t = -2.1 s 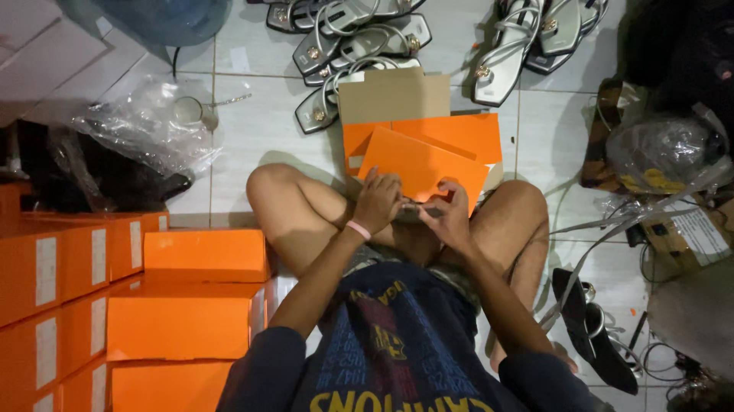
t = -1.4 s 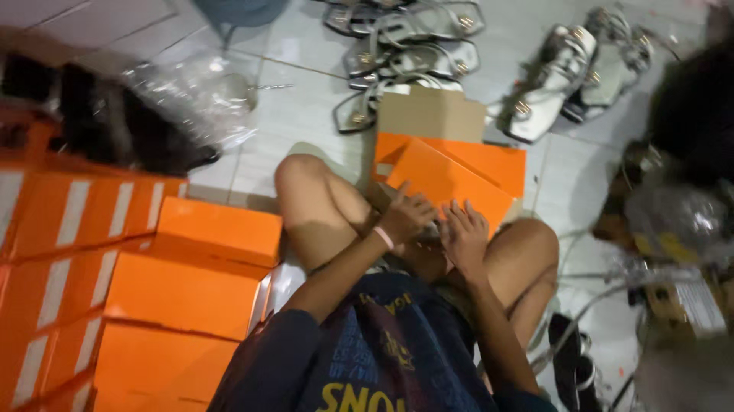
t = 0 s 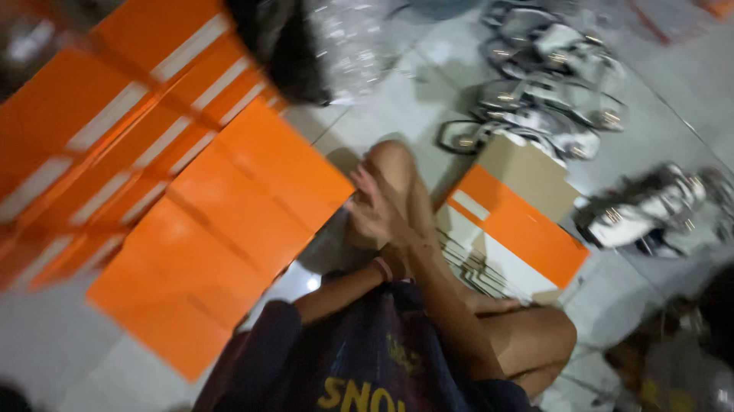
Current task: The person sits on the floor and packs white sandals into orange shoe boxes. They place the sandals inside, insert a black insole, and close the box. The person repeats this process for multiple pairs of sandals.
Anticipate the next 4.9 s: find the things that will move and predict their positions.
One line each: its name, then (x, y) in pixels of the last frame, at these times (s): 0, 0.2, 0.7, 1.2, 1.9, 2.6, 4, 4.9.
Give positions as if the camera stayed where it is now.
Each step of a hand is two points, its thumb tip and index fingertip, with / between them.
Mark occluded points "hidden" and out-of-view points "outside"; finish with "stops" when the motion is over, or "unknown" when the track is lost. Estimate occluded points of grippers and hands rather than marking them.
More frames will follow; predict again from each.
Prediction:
orange shoe box with brown cardboard inside: (516, 227) (516, 227) (509, 225) (491, 229) (503, 232) (514, 240) (570, 235) (687, 252)
white strappy sandal with gold ornament: (573, 63) (573, 63) (573, 63) (573, 63) (573, 63) (573, 63) (570, 86) (479, 244)
left hand: (432, 256)/(445, 248) (455, 236)/(469, 234) (481, 242)/(505, 250) (481, 192)/(484, 164) (494, 217)/(509, 199) (499, 223)/(502, 200) (522, 90)/(532, 75) (400, 256)/(409, 248)
right hand: (333, 194)/(347, 146) (433, 223)/(433, 209) (471, 280)/(496, 263) (489, 245)/(503, 260) (530, 272)/(540, 260) (526, 247)/(575, 238) (509, 279)/(520, 270) (533, 239)/(528, 229)

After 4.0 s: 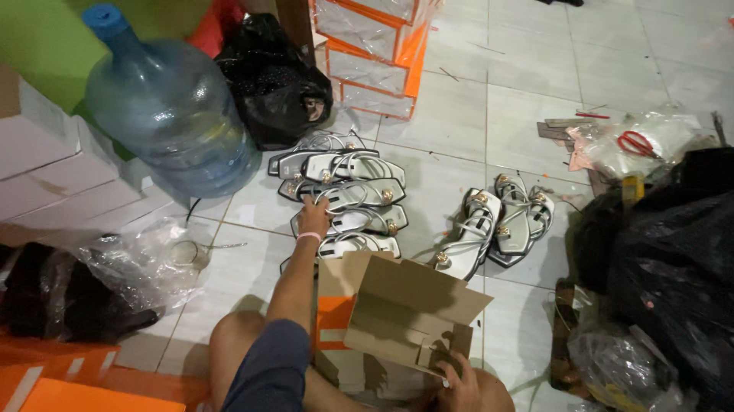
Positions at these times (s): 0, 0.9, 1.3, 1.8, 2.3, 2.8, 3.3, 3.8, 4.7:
orange shoe box with brown cardboard inside: (411, 318) (385, 351) stops
white strappy sandal with gold ornament: (353, 193) (340, 381) outside outside stops
white strappy sandal with gold ornament: hidden (373, 387) (424, 346) (398, 351) (395, 352) (386, 384) outside (377, 409) (385, 411)
left hand: (335, 208)/(333, 195) outside outside (403, 404)/(400, 377) (387, 379)/(381, 358) (360, 393)/(372, 382) (329, 411)/(333, 400) outside outside
right hand: (435, 366)/(435, 351) (411, 324)/(407, 314) (472, 294)/(471, 279) (420, 305)/(435, 283) (411, 316)/(423, 290) (381, 400)/(380, 386) outside outside outside

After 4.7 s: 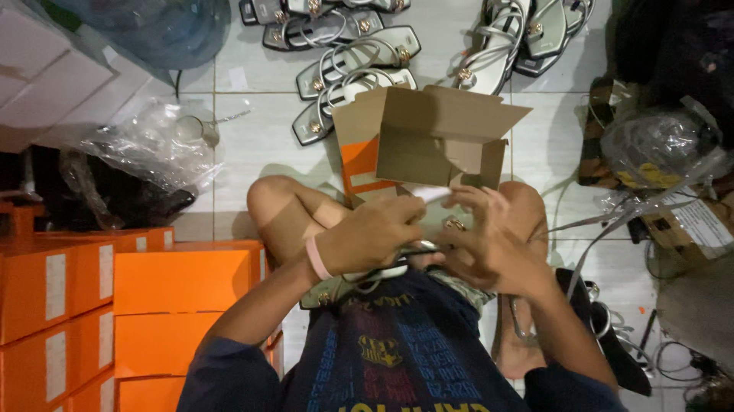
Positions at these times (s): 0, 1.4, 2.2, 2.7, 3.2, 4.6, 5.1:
white strappy sandal with gold ornament: (427, 227) (426, 219) (429, 211) (423, 218) (422, 230) (409, 192) (411, 215)
left hand: (415, 246)/(416, 237) (412, 246)/(419, 239) (405, 243)/(407, 235) (415, 242)/(413, 233) (405, 246)/(404, 212) (394, 227)/(380, 193) (398, 226)/(385, 202)
right hand: (439, 262)/(433, 238) (427, 259)/(427, 238) (435, 252)/(433, 230) (442, 252)/(436, 234) (453, 217)/(466, 188) (425, 233)/(425, 219) (432, 221)/(432, 210)

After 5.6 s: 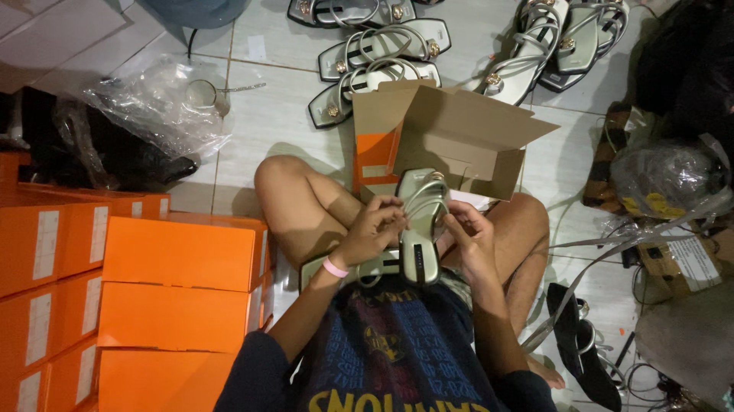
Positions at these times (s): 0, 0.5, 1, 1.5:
left hand: (402, 222)/(404, 223) (404, 224)/(406, 218) (404, 221)/(406, 213) (400, 218)/(399, 207)

